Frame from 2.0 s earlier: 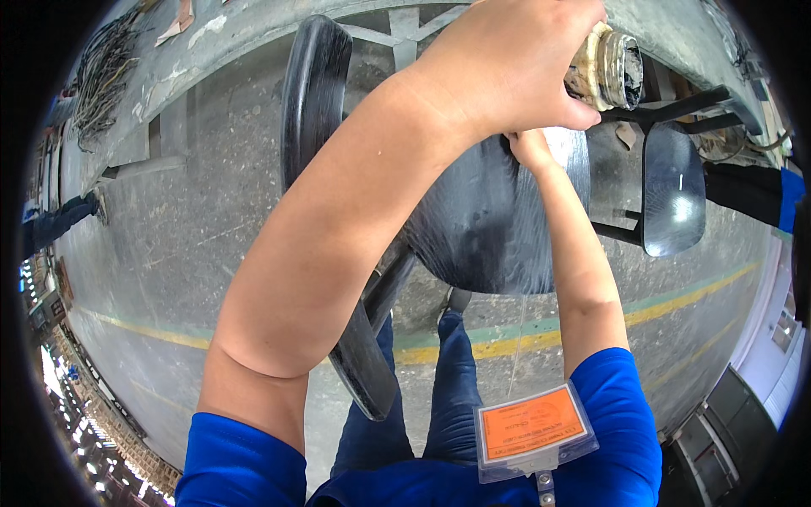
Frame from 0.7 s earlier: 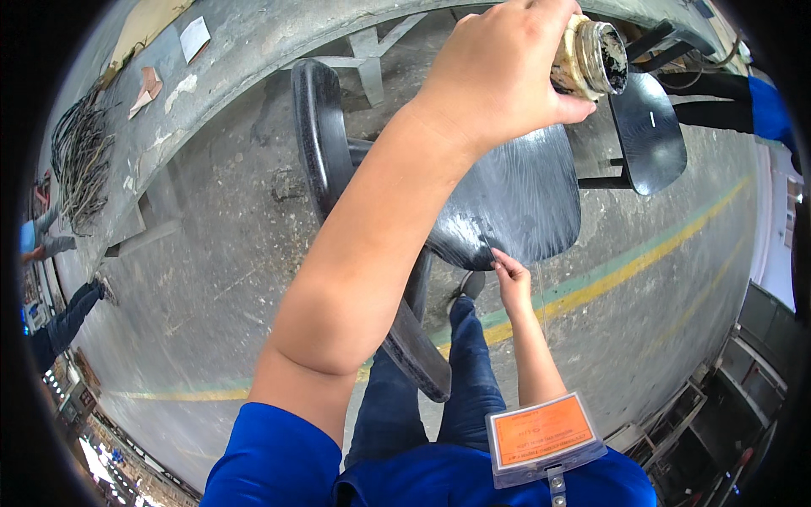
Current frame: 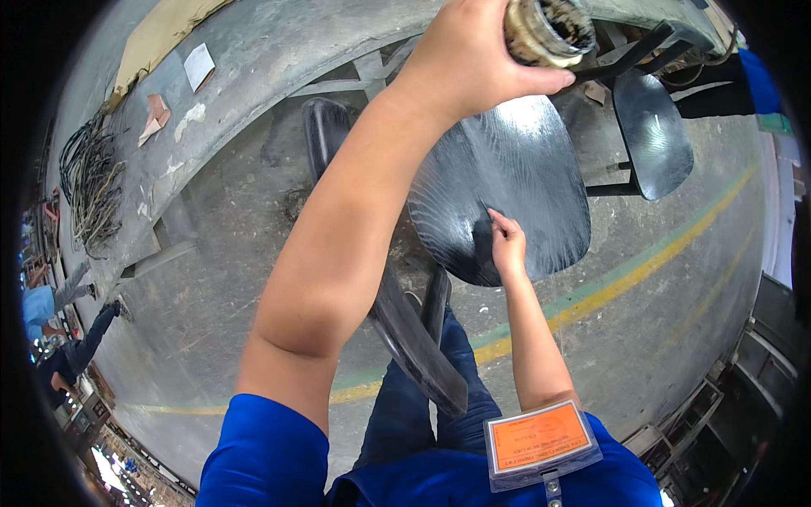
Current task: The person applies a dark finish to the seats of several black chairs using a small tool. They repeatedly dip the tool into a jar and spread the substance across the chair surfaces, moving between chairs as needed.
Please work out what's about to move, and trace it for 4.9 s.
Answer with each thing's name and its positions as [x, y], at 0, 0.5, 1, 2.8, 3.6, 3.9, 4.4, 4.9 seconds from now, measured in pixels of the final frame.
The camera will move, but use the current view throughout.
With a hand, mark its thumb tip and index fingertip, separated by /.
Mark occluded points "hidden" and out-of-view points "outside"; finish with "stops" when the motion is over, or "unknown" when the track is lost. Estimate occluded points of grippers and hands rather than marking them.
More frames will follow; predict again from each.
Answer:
small jar of dark finish: [549, 30] [553, 33] [638, 101] [626, 72] [622, 58] [604, 54] [582, 42] [571, 38]
small thin metal applicator blade: [489, 210] [446, 244] [476, 278] [488, 199] [472, 174] [485, 193] [509, 210] [503, 241]
left hand: [576, 84]/outside [566, 82]/[542, 1] [634, 135]/[647, 72] [619, 105]/[635, 37] [612, 88]/[629, 25] [594, 84]/[614, 15] [582, 81]/[600, 13] [569, 79]/[581, 9]
right hand: [494, 225]/[490, 211] [454, 259]/[448, 245] [478, 294]/[476, 279] [492, 218]/[489, 202] [470, 189]/[471, 174] [481, 211]/[488, 197] [506, 229]/[510, 211] [504, 260]/[507, 243]

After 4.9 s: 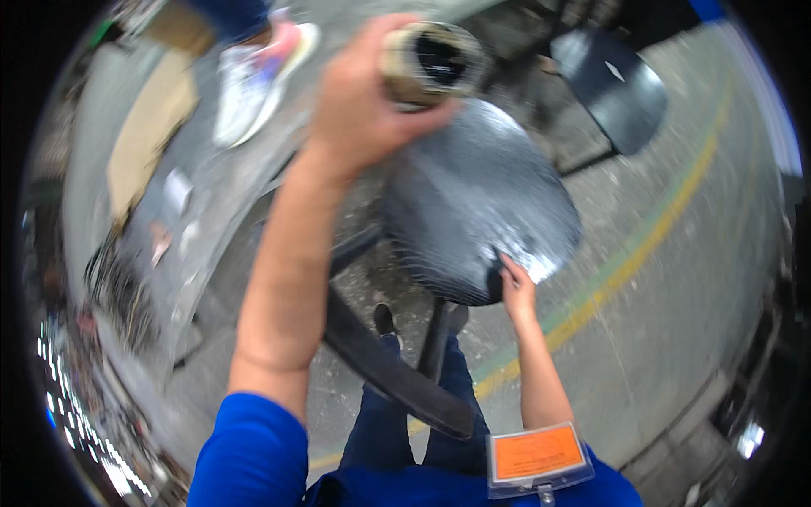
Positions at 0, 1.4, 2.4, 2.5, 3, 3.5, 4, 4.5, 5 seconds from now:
small jar of dark finish: [431, 65] [340, 251] [374, 284] [370, 289] [378, 304] [412, 355] [389, 370] [525, 301] [406, 476]
small thin metal applicator blade: [499, 255] [497, 365] [571, 428] [593, 419] [633, 301] [634, 242] [629, 204] [611, 191] [521, 208]
left hand: [451, 107]/[424, 29] [360, 269]/[334, 229] [401, 300]/[352, 273] [400, 299]/[349, 278] [402, 311]/[356, 294] [440, 345]/[387, 352] [412, 352]/[365, 372] [546, 284]/[502, 302] [407, 443]/[390, 484]
right hand: [505, 272]/[503, 255] [498, 377]/[497, 363] [569, 441]/[571, 428] [591, 431]/[592, 420] [642, 315]/[635, 302] [648, 250]/[637, 242] [640, 207]/[627, 204] [627, 192]/[613, 191] [537, 200]/[521, 209]

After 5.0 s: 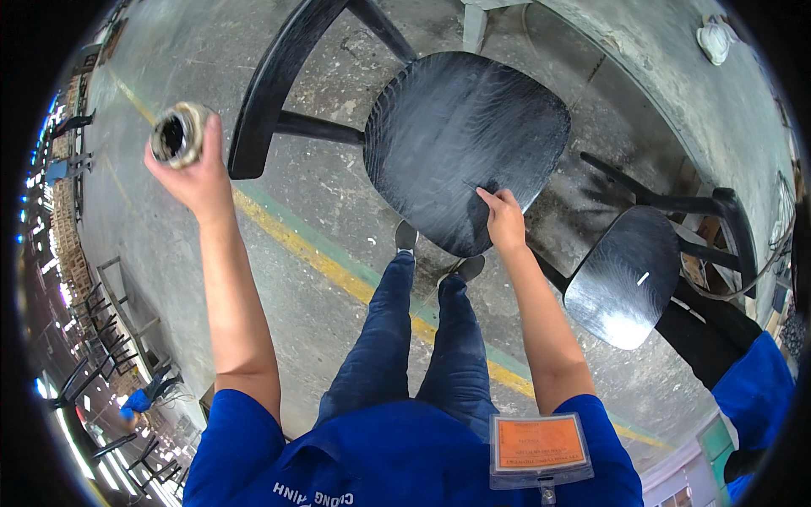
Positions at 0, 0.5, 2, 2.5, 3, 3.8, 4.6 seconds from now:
small jar of dark finish: [180, 136] [205, 100] [210, 99] [213, 99] [210, 99] [213, 98] [246, 91]
small thin metal applicator blade: [479, 191] [467, 184] [471, 185] [473, 183] [472, 175] [475, 175] [307, 100]
left hand: [212, 119]/[169, 127] [225, 88]/[199, 91] [231, 85]/[206, 88] [234, 87]/[207, 89] [234, 87]/[208, 89] [236, 87]/[210, 89] [273, 100]/[224, 78]
right hand: [493, 207]/[479, 192] [484, 200]/[469, 185] [487, 193]/[472, 186] [492, 192]/[475, 185] [489, 187]/[474, 176] [494, 188]/[477, 177] [342, 102]/[326, 93]

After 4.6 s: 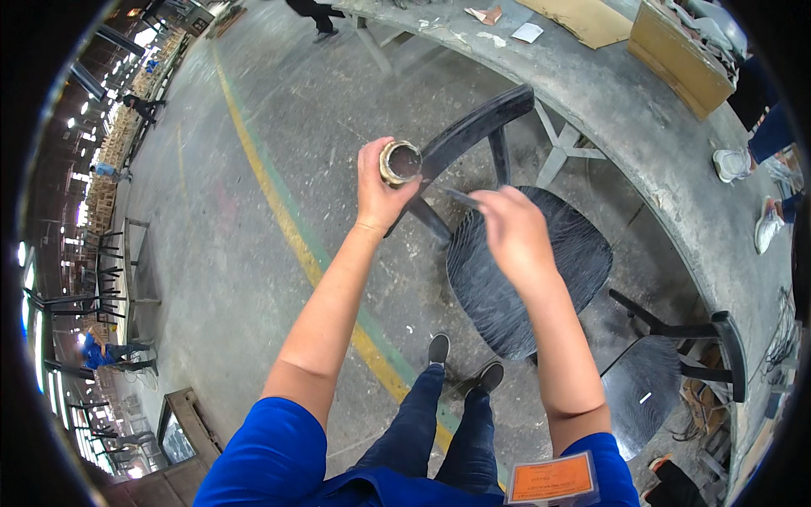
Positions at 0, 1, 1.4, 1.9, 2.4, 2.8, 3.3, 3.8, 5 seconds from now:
small jar of dark finish: [400, 162] [403, 161] [387, 152] [376, 146] stops
small thin metal applicator blade: [464, 199] [429, 170] [515, 259] [509, 304] [504, 299] [504, 296] [503, 298] [504, 296] [518, 322]
left hand: [416, 180]/[390, 141] [421, 180]/[394, 139] [414, 163]/[376, 136] [403, 155]/[368, 130] [402, 155]/[367, 131] stops
right hand: [488, 211]/[478, 200] [451, 177]/[449, 170] [525, 276]/[524, 265] [521, 317]/[514, 307] [517, 316]/[508, 304] [518, 311]/[509, 301] [516, 310]/[508, 303] [517, 308]/[508, 300] [530, 338]/[522, 327]

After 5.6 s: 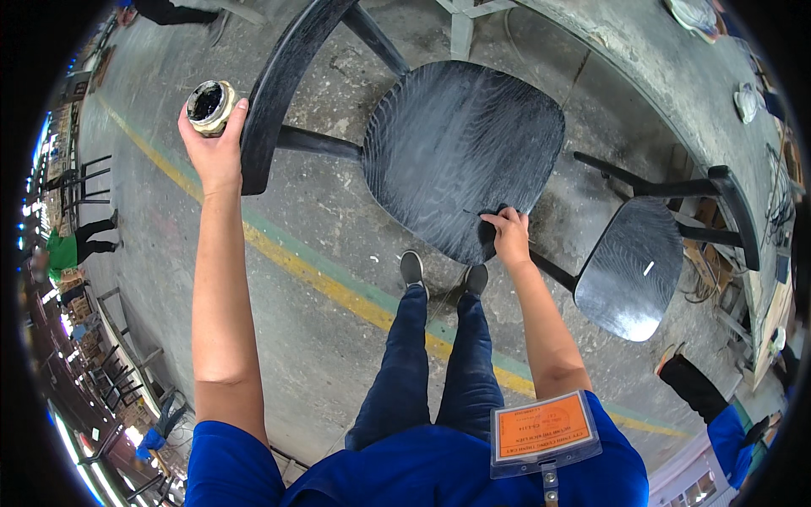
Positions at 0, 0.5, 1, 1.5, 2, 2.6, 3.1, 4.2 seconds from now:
small thin metal applicator blade: [478, 215] [473, 223] [470, 225] [474, 220] [474, 215] [474, 198] stops
right hand: [497, 227]/[483, 220] [494, 230]/[479, 224] [491, 235]/[476, 227] [494, 232]/[479, 224] [497, 225]/[480, 218] [496, 210]/[480, 199] stops

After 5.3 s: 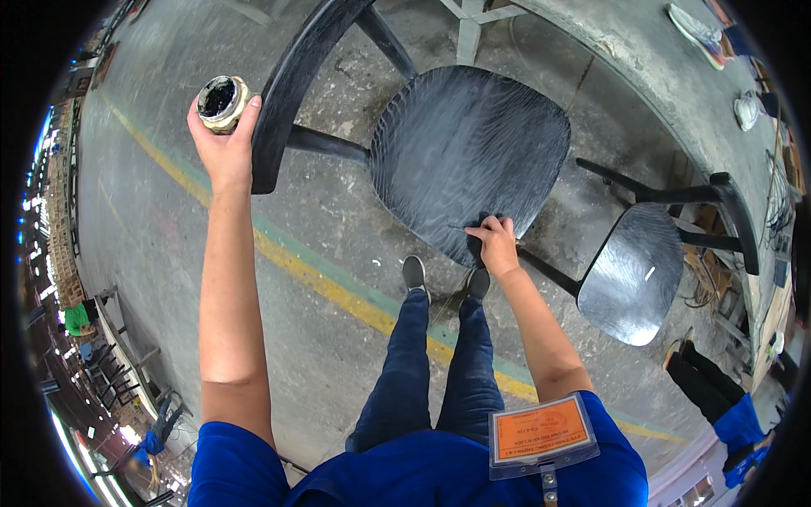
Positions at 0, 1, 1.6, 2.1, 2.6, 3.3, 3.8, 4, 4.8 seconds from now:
small thin metal applicator blade: [464, 228] [466, 230] [484, 169] [481, 172] [483, 167] [493, 143] stops
right hand: [484, 238]/[469, 231] [489, 233]/[470, 227] [504, 183]/[488, 170] [503, 182]/[487, 172] [503, 180]/[487, 171] [513, 158]/[497, 145] stops

